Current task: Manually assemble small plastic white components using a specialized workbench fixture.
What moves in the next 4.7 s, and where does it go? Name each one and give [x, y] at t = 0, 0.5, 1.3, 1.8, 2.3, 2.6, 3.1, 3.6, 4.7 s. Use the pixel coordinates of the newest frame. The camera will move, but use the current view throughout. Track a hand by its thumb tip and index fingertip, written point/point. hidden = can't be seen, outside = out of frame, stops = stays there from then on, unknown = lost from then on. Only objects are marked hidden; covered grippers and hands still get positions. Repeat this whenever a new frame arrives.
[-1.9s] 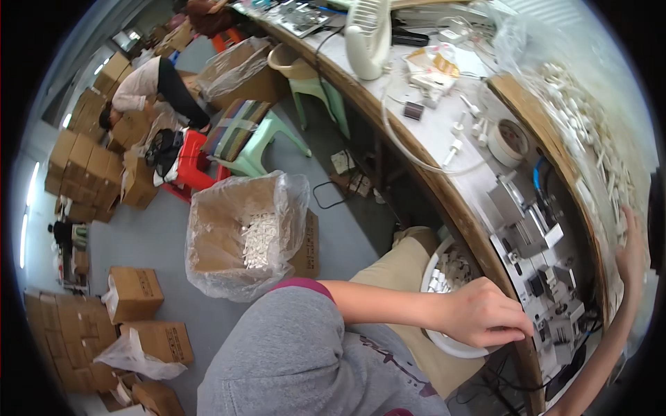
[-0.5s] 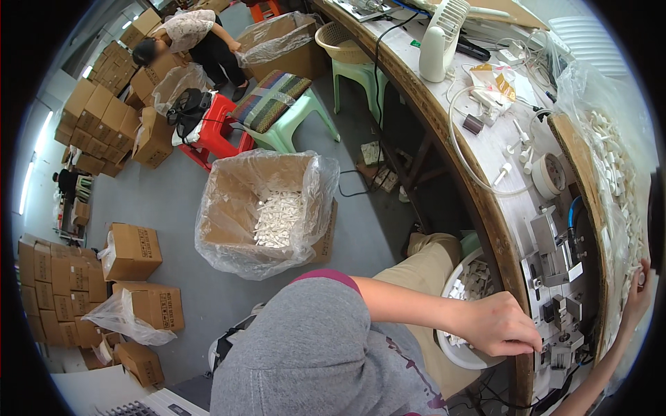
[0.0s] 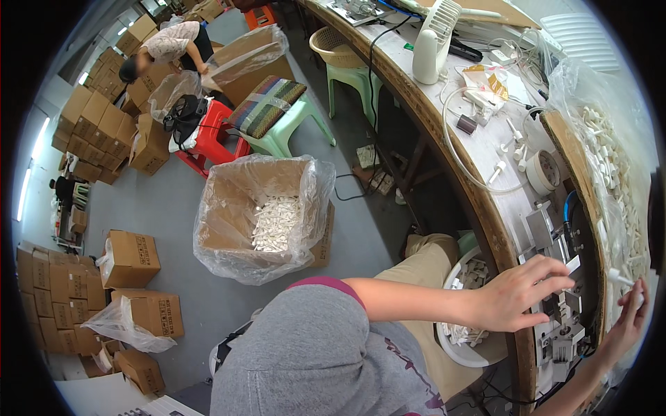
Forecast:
white plastic applicator wand: hidden [577, 305] [580, 280] [559, 301] [562, 297] [566, 301] hidden hidden hidden
white plastic applicator wand: [621, 278] [577, 318] [570, 334] [561, 336] [566, 333] [568, 330] [564, 298] [561, 310] hidden
white plastic applicator wand: hidden hidden hidden hidden hidden hidden hidden [640, 240] [530, 330]
left hand: [543, 319]/[569, 286] [547, 338]/[561, 326] [549, 307]/[564, 298] [529, 318]/[542, 314] [531, 317]/[543, 313] [539, 322]/[551, 317] [619, 237]/[621, 237] [634, 233]/[629, 228] [503, 351]/[515, 344]
right hand: [636, 292]/[639, 282] [592, 319]/[593, 306] [550, 346]/[566, 340] [537, 343]/[555, 339] [544, 340]/[561, 337] [545, 339]/[563, 335] [534, 324]/[542, 322] [599, 291]/[598, 292] [623, 222]/[624, 213]

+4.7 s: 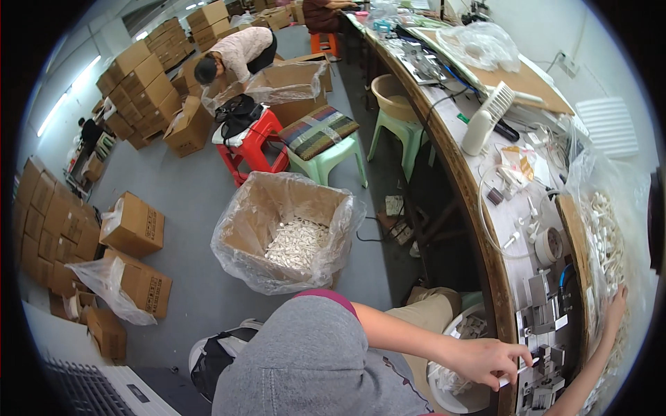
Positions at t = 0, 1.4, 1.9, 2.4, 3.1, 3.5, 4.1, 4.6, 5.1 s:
white plastic applicator wand: [517, 372] [544, 364] [547, 358] [543, 354] [552, 355] hidden hidden hidden hidden
white plastic applicator wand: hidden [613, 339] [609, 376] [585, 384] [560, 379] [554, 356] [548, 368] hidden hidden
white plastic applicator wand: hidden hidden hidden hidden hidden hidden [567, 355] [545, 352] [551, 359]
left hand: [491, 388]/[503, 383] [521, 376]/[538, 371] [518, 372]/[530, 368] [515, 365]/[527, 363] [531, 369]/[543, 364] [589, 340]/[597, 329] [549, 360]/[567, 358] [516, 364]/[528, 362] [545, 366]/[557, 358]
right hand: [613, 296]/[615, 288] [608, 348]/[610, 350] unknown

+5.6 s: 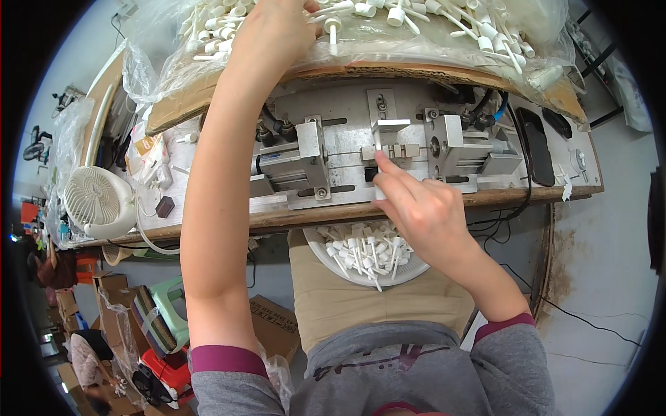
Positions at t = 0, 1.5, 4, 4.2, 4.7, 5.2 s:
white plastic applicator wand: hidden [306, 157] [380, 194] [366, 196] [368, 194] [381, 142]
left hand: [318, 27]/[307, 12] [322, 186]/[310, 181] [393, 242]/[384, 219] [382, 243]/[375, 219] [382, 234]/[379, 206] [385, 205]/[389, 182]
right hand: [393, 201]/[394, 191] [390, 196]/[383, 170] unknown

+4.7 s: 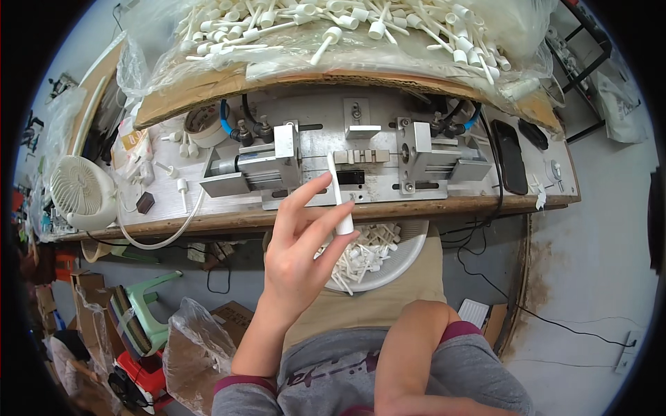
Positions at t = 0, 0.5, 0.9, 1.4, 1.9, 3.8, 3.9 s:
white plastic applicator wand: [338, 196] [353, 148] [350, 148] [351, 148] hidden hidden hidden
left hand: [351, 235]/[348, 207] [355, 209]/[360, 186] [351, 204]/[355, 188] [354, 209]/[355, 190] [362, 219]/[358, 188] [373, 199]/[360, 150] [378, 197]/[359, 142]
right hand: outside [350, 314]/[345, 323] [422, 306]/[401, 262] outside [497, 399]/[514, 367] [388, 165]/[383, 135] [383, 180]/[376, 148]

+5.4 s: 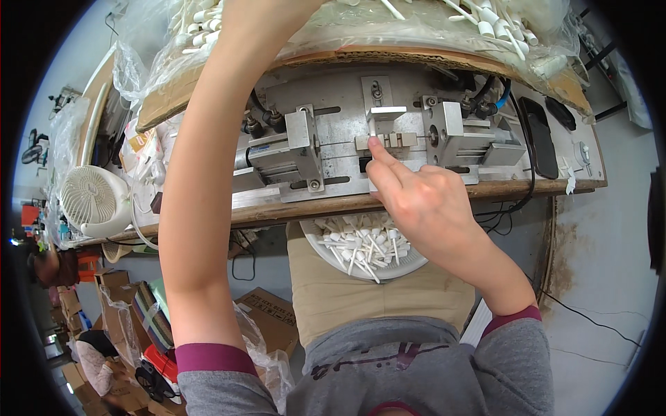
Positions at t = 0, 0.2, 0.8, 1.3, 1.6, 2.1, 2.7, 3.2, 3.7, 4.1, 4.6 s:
white plastic applicator wand: hidden outside [377, 160] [371, 131] [372, 129] [367, 218] hidden hidden hidden hidden hidden
white plastic applicator wand: hidden hidden hidden hidden hidden outside [378, 146] [370, 131] [379, 160] hidden hidden
white plastic applicator wand: hidden hidden hidden hidden hidden outside [430, 2] [427, 5] [429, 145] [371, 126] [382, 151]
white plastic applicator wand: hidden hidden hidden hidden hidden hidden hidden hidden hidden [368, 7] [360, 105]
left hand: outside [297, 12]/outside [378, 205]/[382, 179] [378, 193]/[381, 171] [379, 193]/[380, 172] outside [388, 190]/[389, 158] [378, 195]/[380, 172] [381, 160]/[382, 123] [358, 8]/outside [366, 163]/[365, 113]
right hand: [385, 191]/[387, 177] [378, 190]/[379, 165] [293, 7]/outside [383, 10]/outside outside [413, 10]/outside [419, 11]/[419, 2] [440, 29]/[431, 4] [434, 185]/[438, 162] [391, 191]/[396, 184] [450, 33]/[449, 9]

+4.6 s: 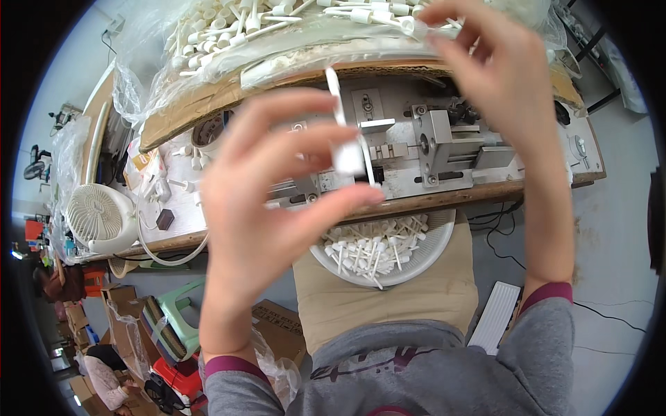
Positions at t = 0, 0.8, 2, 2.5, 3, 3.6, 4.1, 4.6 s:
white plastic applicator wand: [342, 127] [362, 141] hidden [427, 258] [362, 151] [367, 170] hidden hidden
white plastic applicator wand: hidden outside [459, 175] [473, 196] [460, 202] [418, 202] [362, 155] [361, 145]
white plastic applicator wand: hidden outside [480, 201] [488, 226] [476, 233] [445, 222] [458, 219] [438, 207]
left hand: [354, 178]/[350, 132] [376, 207]/[374, 180] [397, 238]/[396, 227] [420, 284]/[422, 273] [371, 202]/[371, 182] [395, 239]/[404, 201] [366, 211]/[373, 189] [370, 204]/[373, 183]
right hand: [429, 44]/[427, 20] [419, 12]/[416, 5] [447, 203]/[427, 194] [455, 227]/[441, 215] [439, 237]/[426, 227] [415, 233]/[411, 238] [466, 213]/[415, 198] [415, 254]/[431, 210]

